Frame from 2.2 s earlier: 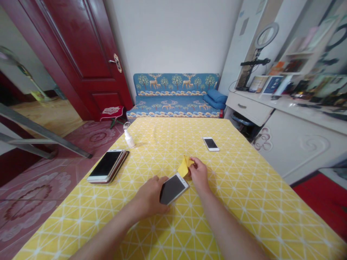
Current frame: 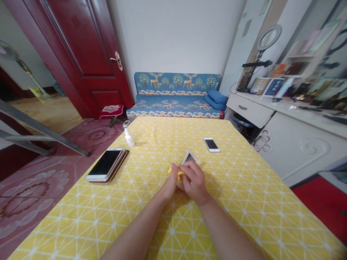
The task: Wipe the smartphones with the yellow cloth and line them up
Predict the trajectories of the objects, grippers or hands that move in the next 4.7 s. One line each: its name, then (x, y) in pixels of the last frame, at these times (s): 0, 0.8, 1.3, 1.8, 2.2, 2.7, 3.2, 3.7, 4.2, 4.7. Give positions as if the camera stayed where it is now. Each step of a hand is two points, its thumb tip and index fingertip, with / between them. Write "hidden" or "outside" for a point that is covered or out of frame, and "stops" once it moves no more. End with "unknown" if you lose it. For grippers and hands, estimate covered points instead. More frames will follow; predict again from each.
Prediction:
yellow cloth: (179, 174) (170, 180) (194, 163) (174, 183) (173, 185) (202, 162) (183, 160) (180, 163) (165, 175) (177, 178)
white smartphone: (188, 162) (177, 161) (186, 175) (181, 166) (178, 159) (188, 173) (183, 177) (175, 163) (169, 162) (162, 156)
left hand: (174, 164)/(190, 178) (169, 160)/(183, 169) (184, 170)/(188, 169) unknown
right hand: (183, 173)/(176, 168) (178, 180)/(171, 175) (200, 165)/(197, 159) (183, 180)/(178, 176) (180, 180)/(175, 175) (202, 162)/(203, 155) (187, 166)/(184, 154) (188, 166)/(179, 158) (171, 178)/(161, 179) (177, 174)/(176, 172)

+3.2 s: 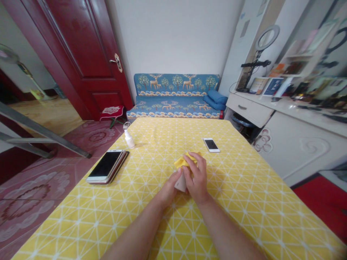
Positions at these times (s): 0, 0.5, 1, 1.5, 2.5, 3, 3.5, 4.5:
yellow cloth: (183, 161) (180, 164) (165, 177) (177, 179) (190, 189) (190, 189) (179, 181) (180, 179)
white smartphone: (183, 178) (175, 164) (169, 163) (162, 157) (231, 145) (220, 145) stops
left hand: (181, 168)/(191, 173) (170, 162)/(179, 156) (165, 163)/(175, 157) (158, 158)/(167, 155) (189, 186)/(194, 167) (190, 186)/(196, 171) (172, 164)/(173, 156) (119, 165)/(102, 150)
right hand: (187, 167)/(184, 155) (188, 167)/(179, 159) (171, 179)/(162, 180) (177, 175)/(176, 173) (237, 148)/(235, 147) (223, 144)/(225, 141) (179, 184)/(176, 177) (181, 176)/(179, 171)

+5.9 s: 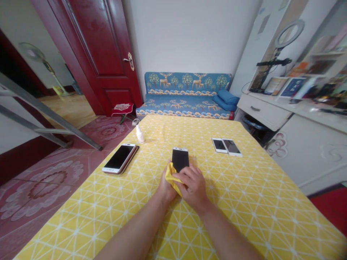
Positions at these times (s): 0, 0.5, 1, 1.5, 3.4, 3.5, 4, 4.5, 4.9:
yellow cloth: (172, 177) (203, 161) (178, 170) (176, 170) (188, 169) (195, 163) (182, 174) (181, 190) (187, 198)
large white smartphone with black screen: (180, 162) (191, 176) (177, 191) hidden hidden (190, 189) (171, 167) (165, 157) (189, 160)
left hand: (173, 160)/(185, 164) (187, 166)/(198, 175) (183, 163)/(187, 166) unknown
right hand: (178, 178)/(173, 175) (205, 161)/(204, 153) (181, 178)/(175, 168) (181, 177)/(175, 171) (191, 172)/(186, 168) (197, 167)/(194, 165) (185, 175)/(181, 178) (181, 178)/(179, 177) (195, 166)/(193, 165)

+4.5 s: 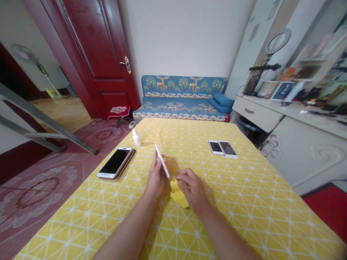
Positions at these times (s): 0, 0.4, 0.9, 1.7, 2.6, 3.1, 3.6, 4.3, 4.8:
yellow cloth: (178, 194) (184, 202) (184, 202) (184, 202) (180, 177) (179, 178) (181, 175) (202, 166) (174, 174)
large white smartphone with black screen: (162, 161) (186, 164) (245, 146) (241, 151) stops
pink-backed smartphone: (115, 162) (115, 162) (115, 162) (115, 162) (115, 162) (117, 158) (153, 162) (184, 167) (190, 172)
left hand: (163, 160)/(162, 152) (187, 178)/(177, 156) (196, 194)/(199, 175) (189, 175)/(192, 167) (139, 154)/(134, 145) (124, 163)/(108, 148) (147, 165)/(149, 160) (178, 166)/(182, 165) unknown
right hand: (178, 182)/(176, 180) (191, 169)/(190, 168) (250, 151)/(253, 148) (215, 160)/(214, 159) (181, 182)/(179, 177) (180, 182)/(178, 178) (181, 180)/(181, 172) (200, 169)/(202, 162) (178, 183)/(173, 177)

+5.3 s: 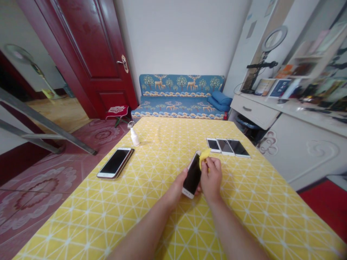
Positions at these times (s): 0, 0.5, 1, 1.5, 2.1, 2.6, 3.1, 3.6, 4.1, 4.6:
yellow cloth: (204, 156) (179, 167) (182, 165) (179, 168) (201, 156) (178, 170) (183, 168) (207, 155) (202, 157) (203, 166)
pink-backed smartphone: (193, 175) (189, 167) (172, 162) (181, 164) (195, 182) (181, 165) (181, 165) (192, 178) (190, 178) (187, 174)
left hand: (187, 167)/(200, 175) (174, 163)/(192, 169) (162, 160)/(177, 158) (170, 161)/(186, 165) (191, 171)/(200, 172) (174, 163)/(183, 166) (176, 164)/(179, 164) (188, 171)/(192, 173) (189, 176)/(193, 177) (178, 164)/(197, 171)
right hand: (204, 163)/(201, 158) (185, 175)/(180, 169) (184, 175)/(181, 177) (184, 174)/(179, 168) (202, 160)/(200, 155) (183, 175)/(177, 173) (188, 175)/(184, 173) (211, 160)/(209, 158) (207, 161)/(204, 163) (205, 160)/(203, 163)

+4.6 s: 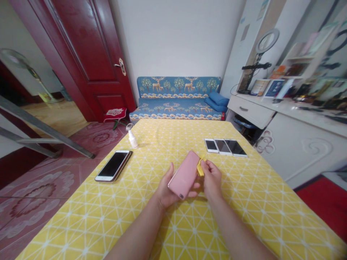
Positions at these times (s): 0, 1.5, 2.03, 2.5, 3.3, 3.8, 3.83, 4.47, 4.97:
yellow cloth: (201, 167) (192, 162) (183, 202) (183, 202) (183, 202) (183, 202) (183, 202) (174, 187) (173, 185)
pink-backed smartphone: (185, 175) (185, 183) (165, 160) (190, 168) (244, 168) (249, 174) stops
left hand: (176, 165)/(195, 172) (186, 169)/(195, 170) (167, 162)/(156, 152) (185, 168)/(185, 160) (189, 173)/(189, 167) (184, 168)/(187, 164) (183, 167)/(185, 163) (168, 162)/(169, 159) (124, 166)/(108, 154)
right hand: (202, 161)/(201, 164) (196, 167)/(192, 158) (176, 182)/(178, 189) (187, 175)/(185, 165) (242, 174)/(239, 166) (223, 174)/(222, 165) (217, 175)/(215, 166) (178, 189)/(172, 185) (175, 187)/(171, 184)

